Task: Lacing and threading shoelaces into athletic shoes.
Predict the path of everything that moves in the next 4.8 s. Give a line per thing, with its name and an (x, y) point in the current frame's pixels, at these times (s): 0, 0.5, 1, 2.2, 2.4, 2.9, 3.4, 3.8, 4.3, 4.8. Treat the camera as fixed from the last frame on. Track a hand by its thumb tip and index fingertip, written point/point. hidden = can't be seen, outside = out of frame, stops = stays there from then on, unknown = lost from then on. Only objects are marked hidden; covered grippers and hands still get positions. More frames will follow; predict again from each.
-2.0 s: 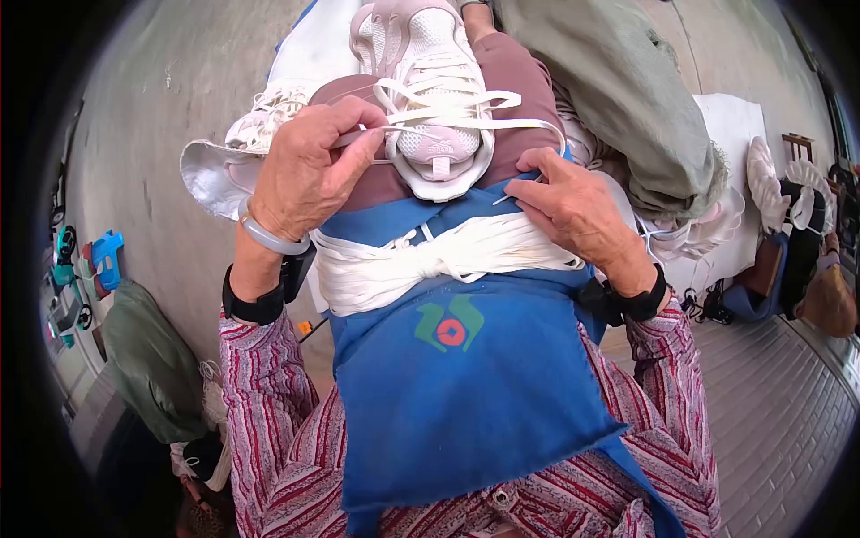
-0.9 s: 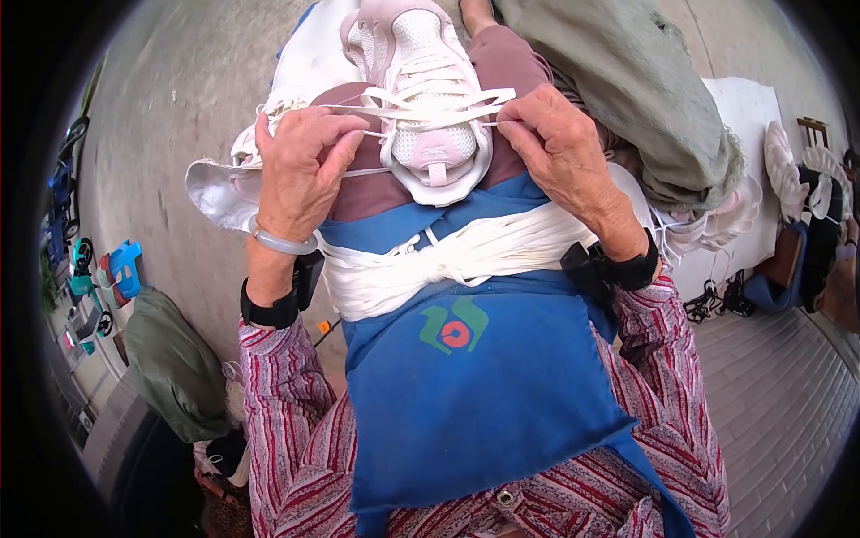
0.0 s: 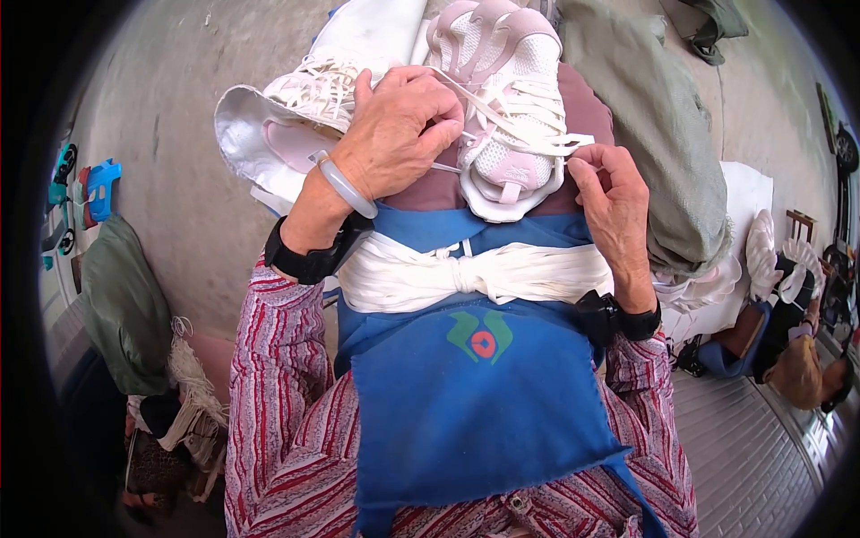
white and pink shoe upper: (516, 124) (517, 125) (519, 127) (517, 109) (520, 105) (520, 97) (520, 94) (519, 124) (519, 110) (513, 124)
left hand: (454, 127)/(444, 127) (458, 135)/(451, 134) (465, 130)/(465, 128) (460, 136)/(467, 120) (460, 137)/(466, 121) (457, 136)/(460, 125) (454, 139)/(459, 124) (456, 144)/(466, 114) (465, 110)/(468, 59) (466, 91)/(465, 88)
right hand: (576, 167)/(578, 159) (558, 189)/(579, 162) (560, 174)/(567, 152) (493, 169)/(502, 163) (486, 159)/(497, 155) (478, 162)/(484, 152) (466, 155)/(473, 152) (588, 152)/(582, 151) (477, 174)/(499, 163) (540, 174)/(547, 168)

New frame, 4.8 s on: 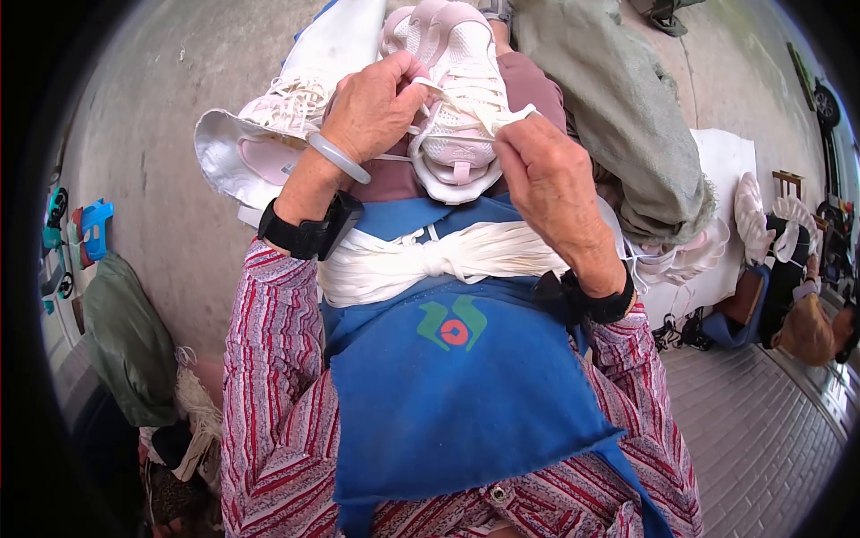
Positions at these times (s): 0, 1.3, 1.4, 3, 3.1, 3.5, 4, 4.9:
white and pink shoe upper: (462, 110) (457, 113) (459, 104) (447, 94) (445, 95) (447, 95) (462, 102) (274, 125)
flat white shoelace: (465, 108) (454, 109) (453, 105) (447, 107) (447, 107) (447, 107) (445, 115) (291, 107)
left hand: (417, 88)/(417, 86) (415, 112)/(415, 96) (405, 110)/(398, 99) (480, 195)/(472, 168) (478, 196)/(469, 169) (495, 173)/(476, 157) (482, 171)/(469, 179) (189, 213)/(189, 207)
right hand: (493, 151)/(499, 145) (480, 139)/(495, 132) (481, 139)/(494, 132) (732, 520)/(739, 482) (733, 518)/(740, 479) (751, 494)/(743, 459) (733, 245)/(736, 191) (473, 78)/(494, 51)

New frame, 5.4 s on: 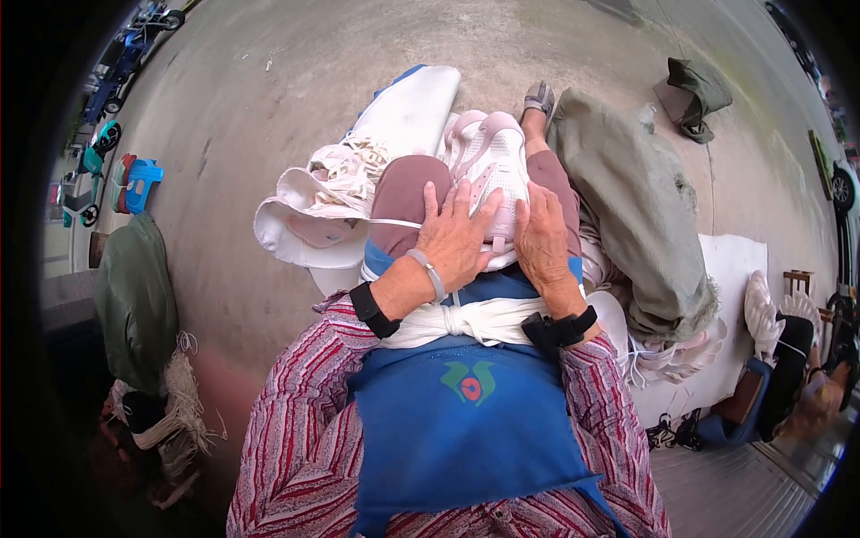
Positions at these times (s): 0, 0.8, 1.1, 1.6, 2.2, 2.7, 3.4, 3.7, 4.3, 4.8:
white and pink shoe upper: (497, 182) (471, 202) (472, 190) (491, 186) (487, 188) (467, 190) (490, 177) (495, 167) stops
left hand: (484, 252)/(495, 191) (469, 118)/(446, 124) (489, 109)/(468, 104) (480, 176)/(477, 121) (471, 160)/(465, 149) (499, 119)/(488, 108) (470, 210)/(496, 168) (467, 221)/(514, 180) (491, 236)/(502, 219) (495, 235)/(502, 217)
right hand: (520, 203)/(531, 182) (507, 222)/(518, 192) (510, 223)/(520, 196) (524, 216)/(536, 192) (525, 214)/(528, 199) (501, 235)/(506, 210) (525, 193)/(525, 179) (524, 188)/(528, 183) (515, 203)/(522, 195) (519, 195)/(525, 186)

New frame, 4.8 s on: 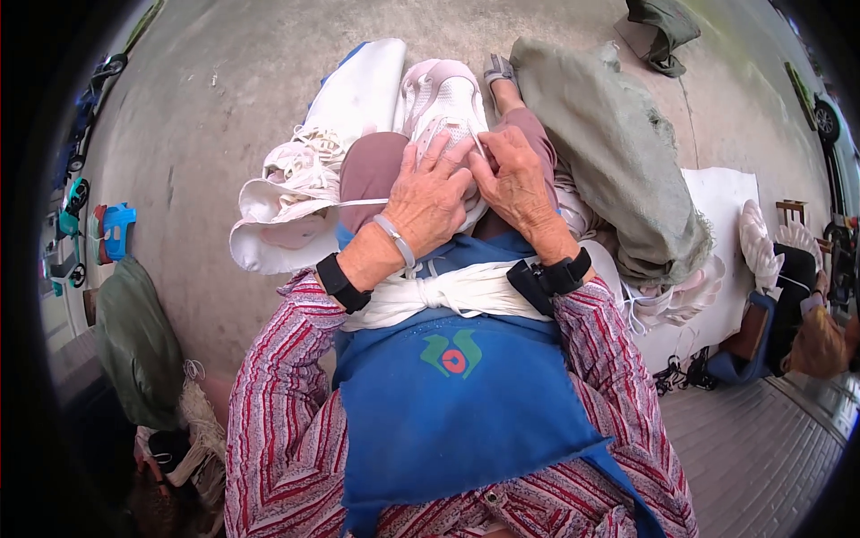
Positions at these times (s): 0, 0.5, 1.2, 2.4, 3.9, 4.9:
white and pink shoe upper: (451, 128) (445, 150) (439, 151) (452, 154) stops
left hand: (459, 199)/(463, 179) (418, 171)/(409, 158) (409, 181)/(403, 170) (437, 258)/(433, 252) (368, 220)/(357, 230) (383, 245)/(382, 223)
right hand: (477, 154)/(481, 143) (473, 177)/(476, 149) (466, 177)/(472, 149) (502, 267)/(497, 259) (497, 277)/(485, 253) (507, 161)/(507, 150)

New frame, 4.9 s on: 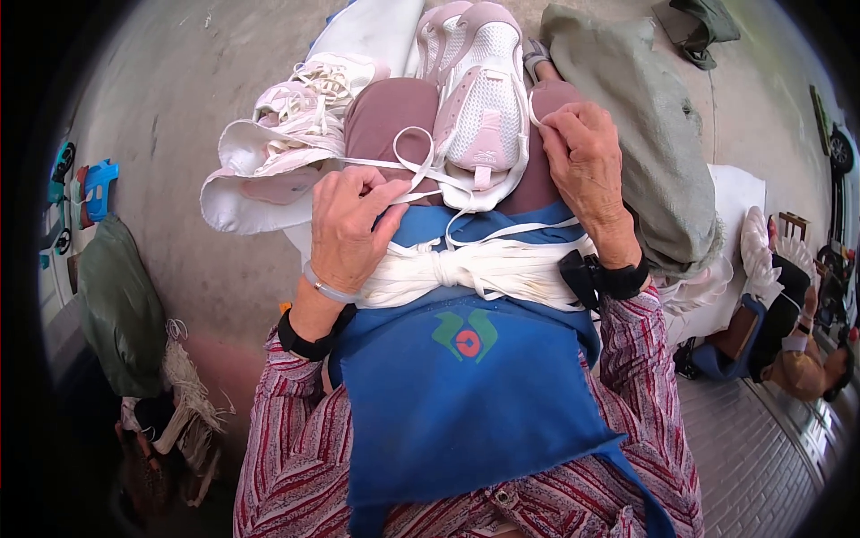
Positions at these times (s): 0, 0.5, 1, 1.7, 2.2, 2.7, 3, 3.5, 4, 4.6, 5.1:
flat white shoelace: (427, 182) (433, 172) (464, 184) (449, 194) (425, 170) (447, 209) (449, 212) (453, 213) (453, 210) (451, 210) (441, 158)
left hand: (398, 208)/(401, 184) (371, 181)/(369, 177) (464, 159)/(475, 176) (440, 206)/(449, 217) (358, 133)/(373, 124) (449, 92)/(443, 76) (484, 96)/(484, 77) (490, 89)/(490, 77) (491, 90)/(490, 78) (479, 88)/(480, 73) (457, 79)/(451, 72)
right hand: (551, 131)/(554, 119) (558, 160)/(563, 144) (502, 138)/(523, 112) (553, 112)/(545, 98) (528, 101)/(530, 94) (524, 97)/(527, 91) (523, 100)/(528, 92) (523, 96)/(531, 88) (520, 101)/(519, 89) (524, 96)/(525, 80) (531, 96)/(537, 80)

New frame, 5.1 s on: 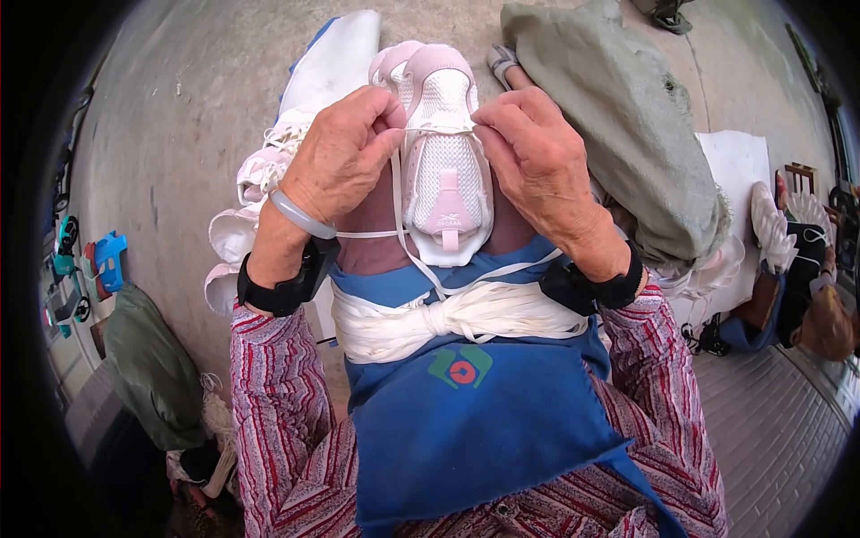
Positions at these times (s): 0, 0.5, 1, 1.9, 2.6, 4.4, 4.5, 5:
flat white shoelace: (402, 222) (391, 196) (364, 223) (379, 240) (393, 237) (323, 193) (224, 185) (216, 210)
left hand: (402, 132)/(394, 126) (328, 142)/(349, 131) (254, 190)/(253, 182) (348, 224)/(372, 214) (368, 224)/(388, 222) (197, 196)/(227, 191) unknown
right hand: (481, 133)/(482, 115) (397, 194)/(390, 182) (371, 262)/(360, 268) (379, 294)/(394, 307) (400, 293)/(412, 293) (437, 175)/(432, 146) (463, 153)/(461, 132) (484, 159)/(485, 146)

